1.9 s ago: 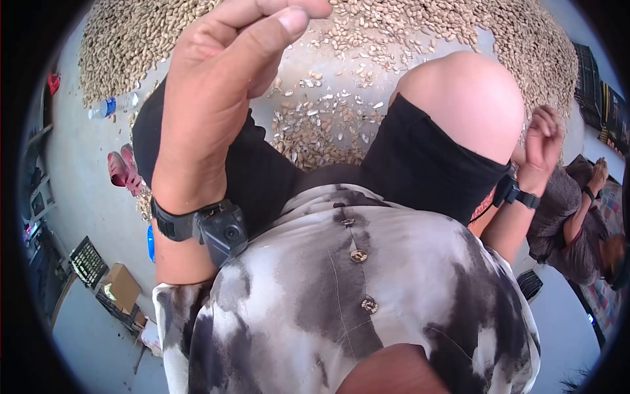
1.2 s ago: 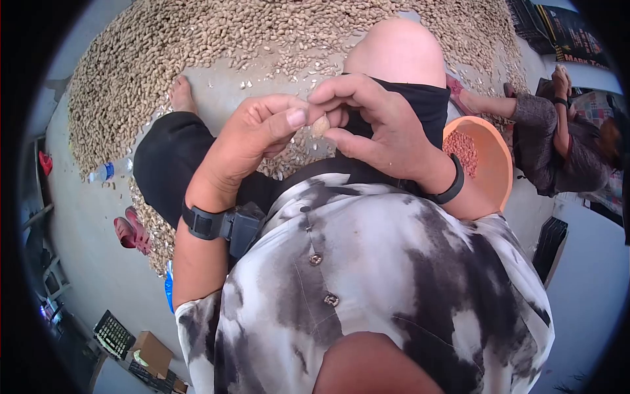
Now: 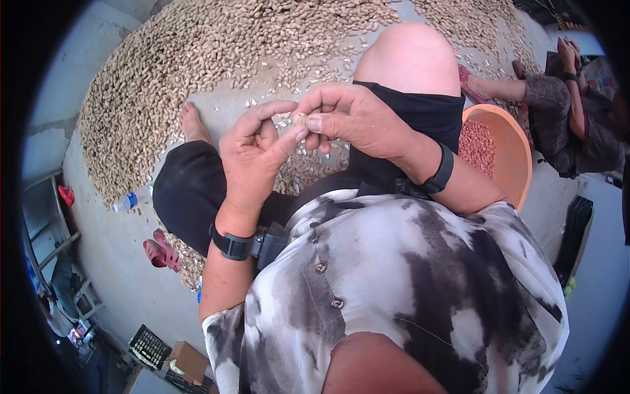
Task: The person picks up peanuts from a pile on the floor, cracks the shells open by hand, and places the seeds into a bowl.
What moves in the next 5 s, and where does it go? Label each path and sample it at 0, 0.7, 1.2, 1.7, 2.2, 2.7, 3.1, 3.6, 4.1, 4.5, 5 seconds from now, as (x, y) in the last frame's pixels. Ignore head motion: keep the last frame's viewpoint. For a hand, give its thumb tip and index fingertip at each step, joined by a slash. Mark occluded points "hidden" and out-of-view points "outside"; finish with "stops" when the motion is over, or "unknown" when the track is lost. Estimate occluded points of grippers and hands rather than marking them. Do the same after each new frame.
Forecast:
left hand: (300, 131)/(292, 108) (304, 131)/(306, 121) (283, 115)/(292, 119) (298, 131)/(296, 118) (302, 129)/(302, 123) (294, 118)/(297, 118) (275, 110)/(288, 103) (292, 118)/(306, 126) (294, 120)/(311, 126) (296, 121)/(313, 124) (290, 113)/(313, 127)
right hand: (310, 119)/(297, 118) (311, 123)/(297, 127) (313, 115)/(296, 122) (312, 115)/(294, 111) (307, 112)/(292, 114) (308, 112)/(285, 106) (308, 116)/(289, 106) (308, 124)/(296, 118) (303, 111)/(287, 114) (325, 85)/(311, 94) (304, 121)/(300, 113)

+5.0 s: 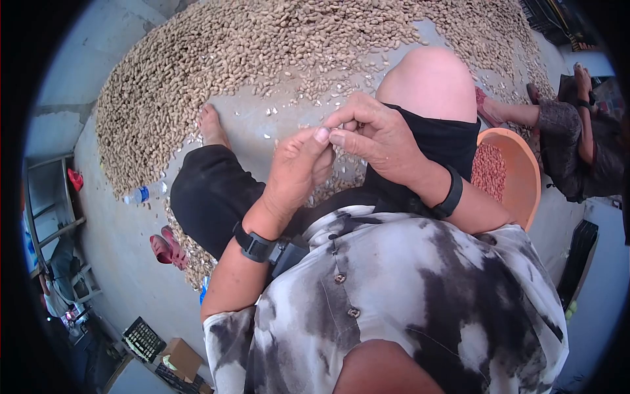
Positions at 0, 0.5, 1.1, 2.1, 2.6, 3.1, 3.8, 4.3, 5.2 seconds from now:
peanut in shell: (330, 132) (333, 137) (339, 124) (333, 147) (533, 107) hidden hidden hidden hidden
left hand: (322, 129)/(342, 144) (328, 138)/(339, 165) (327, 115)/(346, 150) (324, 136)/(347, 172) (187, 130)/(205, 129) (136, 131)/(140, 110) (182, 85)/(183, 81) (193, 80)/(193, 78) (203, 78)/(216, 70)
right hand: (334, 138)/(331, 130) (341, 137)/(328, 139) (348, 121)/(330, 123) (336, 152)/(327, 146) (548, 99)/(531, 105) (410, 55)/(406, 59) (353, 94)/(343, 87) (360, 95)/(355, 87) (362, 56)/(361, 59)

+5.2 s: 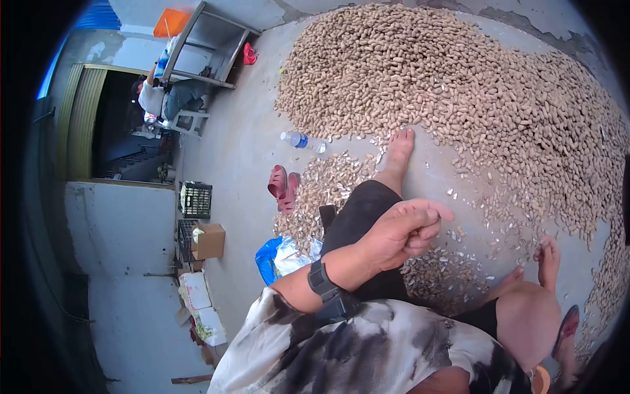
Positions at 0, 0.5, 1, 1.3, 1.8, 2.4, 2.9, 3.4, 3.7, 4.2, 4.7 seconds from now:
peanut in shell: hidden hidden (456, 339) (461, 332) hidden hidden (480, 314) (472, 327) (473, 325) (479, 306) (477, 299)
left hand: (433, 212)/(448, 218) (482, 302)/(487, 316) (452, 339)/(462, 335) (453, 334)/(465, 330) (470, 328)/(476, 329) (476, 337)/(481, 340) (477, 325)/(483, 322) (465, 331)/(462, 327) (468, 332)/(466, 331) (475, 309)/(473, 323) (473, 302)/(486, 306)
right hand: (544, 241)/(542, 242) outside (454, 348)/(456, 338) (465, 338)/(463, 328) (479, 328)/(475, 319) (463, 323)/(462, 291) (491, 328)/(490, 308) (474, 337)/(472, 328) (474, 332)/(467, 326) (486, 308)/(479, 302) (496, 316)/(494, 304)

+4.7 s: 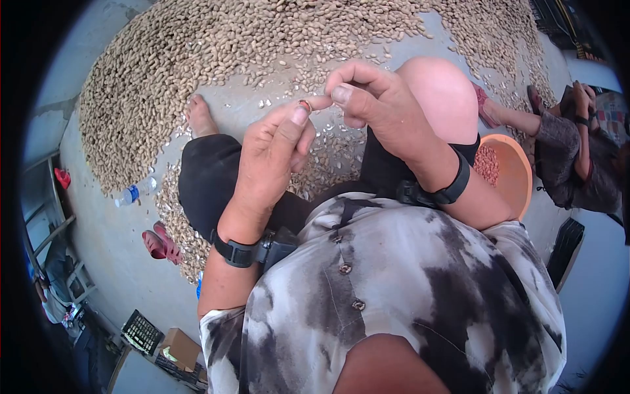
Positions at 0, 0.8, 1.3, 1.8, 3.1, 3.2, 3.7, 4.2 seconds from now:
peanut in shell: (305, 105) (322, 118) (326, 115) (312, 106) (362, 119) (367, 121) hidden hidden
left hand: (300, 108)/(328, 103) (315, 122)/(314, 117) (319, 116)/(316, 116) (296, 102)/(309, 103) (291, 111)/(324, 122) (279, 111)/(313, 115) (162, 136)/(166, 110) (180, 102)/(180, 102)
right hand: (337, 90)/(326, 89) (325, 114)/(309, 94) (324, 120)/(333, 138) (319, 120)/(327, 130) (352, 122)/(354, 120) (380, 110)/(378, 119) (457, 25)/(454, 33) (374, 80)/(370, 78)

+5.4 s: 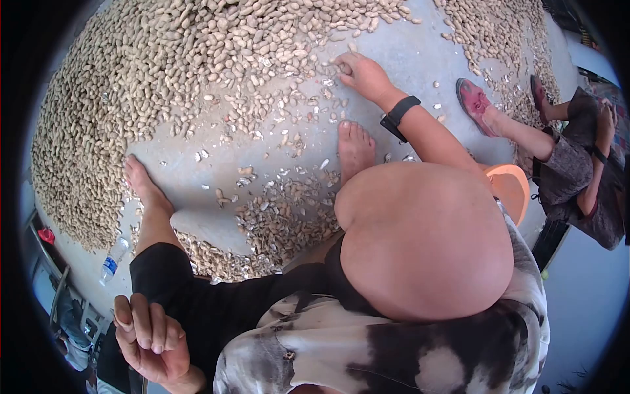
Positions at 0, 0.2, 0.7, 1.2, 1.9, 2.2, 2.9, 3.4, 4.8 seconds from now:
peanut in shell: hidden hidden hidden hidden outside outside (259, 390) (249, 379) (249, 367)
left hand: (123, 318)/(127, 324) (123, 313)/(129, 321) (135, 320)/(142, 318) (137, 386)/(145, 385) outside outside (271, 393)/(273, 389) (259, 379)/(262, 374) (250, 375)/(271, 364)

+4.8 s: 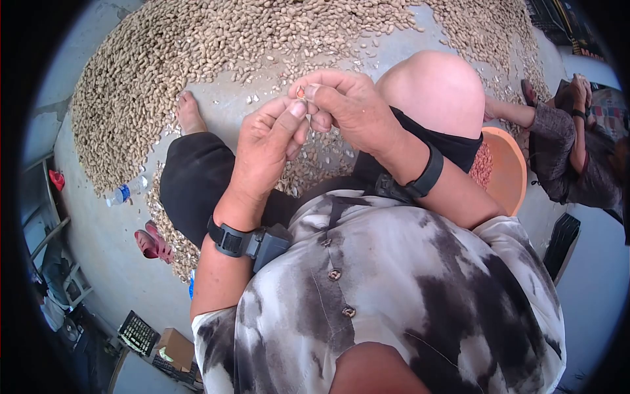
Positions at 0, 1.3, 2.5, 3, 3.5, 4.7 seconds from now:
peanut in shell: (302, 95) (304, 94) (294, 112) hidden hidden (303, 123)
left hand: (299, 103)/(315, 115) (303, 101)/(319, 119) (287, 108)/(299, 127) (296, 116)/(308, 129) (281, 101)/(297, 117) (303, 134)/(299, 132)
right hand: (307, 89)/(294, 98) (308, 95)/(297, 103) (292, 123)/(316, 122) (292, 151)/(310, 130) (316, 138)/(317, 132) (310, 121)/(300, 120)

